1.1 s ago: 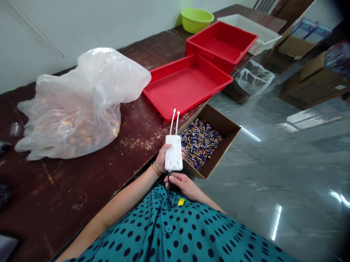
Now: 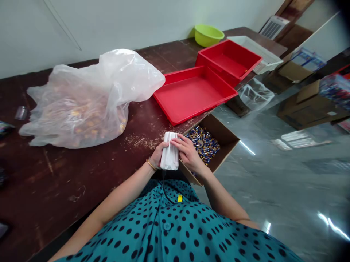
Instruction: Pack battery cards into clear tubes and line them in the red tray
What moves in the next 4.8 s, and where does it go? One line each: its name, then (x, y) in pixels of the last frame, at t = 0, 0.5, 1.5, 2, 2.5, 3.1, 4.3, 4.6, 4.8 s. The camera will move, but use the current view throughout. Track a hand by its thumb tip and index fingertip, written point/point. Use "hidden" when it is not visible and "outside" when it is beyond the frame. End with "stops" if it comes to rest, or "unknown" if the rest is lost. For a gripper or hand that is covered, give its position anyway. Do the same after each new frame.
white power bank with built-in cables: (170, 151) (169, 151) (170, 152) (166, 147) (162, 150) (162, 146) (156, 144) stops
left hand: (169, 144)/(177, 142) (167, 141)/(177, 145) (175, 148)/(177, 144) (171, 141)/(171, 139) (166, 144)/(166, 139) (160, 133)/(169, 137) (154, 132)/(164, 133) (149, 129)/(164, 134) (148, 130)/(163, 135)
right hand: (180, 150)/(169, 142) (181, 149)/(180, 146) (180, 140)/(182, 138) (173, 135)/(170, 131) (169, 135)/(167, 132) (166, 149)/(167, 134) (161, 157)/(161, 150) (166, 153)/(160, 150) (165, 153)/(162, 150)

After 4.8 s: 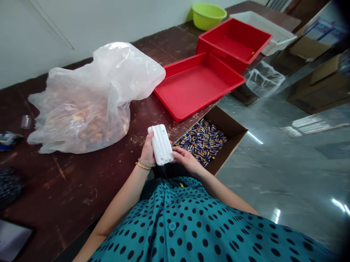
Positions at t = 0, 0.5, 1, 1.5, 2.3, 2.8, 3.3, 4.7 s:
white power bank with built-in cables: (161, 145) (165, 151) (164, 150) (161, 151) (159, 148) (157, 147) (155, 145) (139, 160)
left hand: (153, 131)/(169, 134) (157, 134)/(167, 135) (156, 132)/(168, 133) (151, 136)/(166, 138) (142, 133)/(163, 135) (141, 133)/(160, 134) (139, 131)/(158, 132) (137, 148)/(144, 146)
right hand: (173, 153)/(169, 150) (172, 139)/(160, 130) (168, 148)/(157, 137) (171, 166)/(158, 157) (159, 161)/(160, 149) (157, 162)/(160, 142) (158, 162)/(161, 139) (152, 178)/(143, 178)

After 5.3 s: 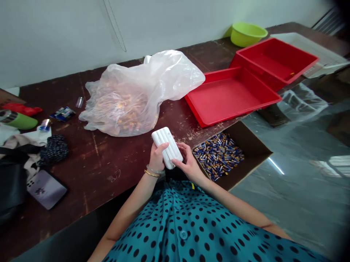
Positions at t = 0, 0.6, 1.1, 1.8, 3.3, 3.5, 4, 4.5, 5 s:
white power bank with built-in cables: (167, 147) (160, 144) (161, 145) (165, 141) (178, 145) (176, 145) (175, 145) (174, 144) (172, 144)
left hand: (169, 143)/(169, 135) (162, 142)/(160, 132) (163, 143)/(161, 131) (164, 137)/(160, 127) (181, 155)/(178, 151) (180, 155)/(176, 150) (178, 154)/(175, 149) stops
right hand: (173, 160)/(178, 145) (168, 161)/(170, 151) (171, 162)/(167, 159) (170, 147)/(172, 140) (183, 158)/(182, 146) (183, 158)/(180, 146) (182, 152)/(179, 147) (184, 150)/(181, 148) (176, 154)/(173, 142)

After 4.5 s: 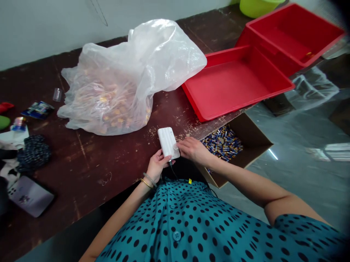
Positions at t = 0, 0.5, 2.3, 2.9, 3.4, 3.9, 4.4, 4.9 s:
white power bank with built-in cables: (168, 143) (167, 143) (225, 186) (163, 152) (164, 151) (160, 149) (161, 150) (164, 145)
purple smartphone with black screen: (31, 196) (31, 196) (31, 196) (31, 196) (26, 194) (80, 159) (136, 121) (146, 105)
left hand: (173, 156)/(170, 148) (171, 156)/(169, 150) (218, 190)/(217, 176) (151, 160)/(154, 154) (34, 193)/outside unknown
right hand: (180, 151)/(176, 147) (172, 155)/(167, 141) (272, 151)/(251, 144) (173, 125)/(174, 123) (171, 119)/(171, 117) (179, 115)/(174, 114) (172, 128)/(168, 132) (163, 123)/(160, 128)

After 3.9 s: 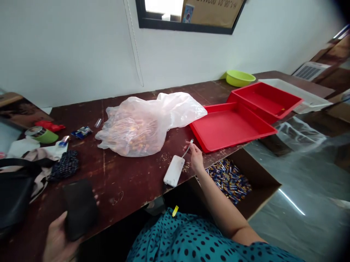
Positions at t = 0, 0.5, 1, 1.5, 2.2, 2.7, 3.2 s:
white power bank with built-in cables: (174, 170) (175, 170) (179, 165) (177, 164) (177, 162) (177, 165) (178, 167)
purple smartphone with black screen: (107, 172) (158, 145) (166, 135) (164, 135) (169, 137) (168, 139) (167, 142)
right hand: (191, 144)/(187, 143) (185, 153)/(182, 156) (179, 148)/(175, 152) (178, 147)/(176, 152) (182, 144)/(175, 147) unknown

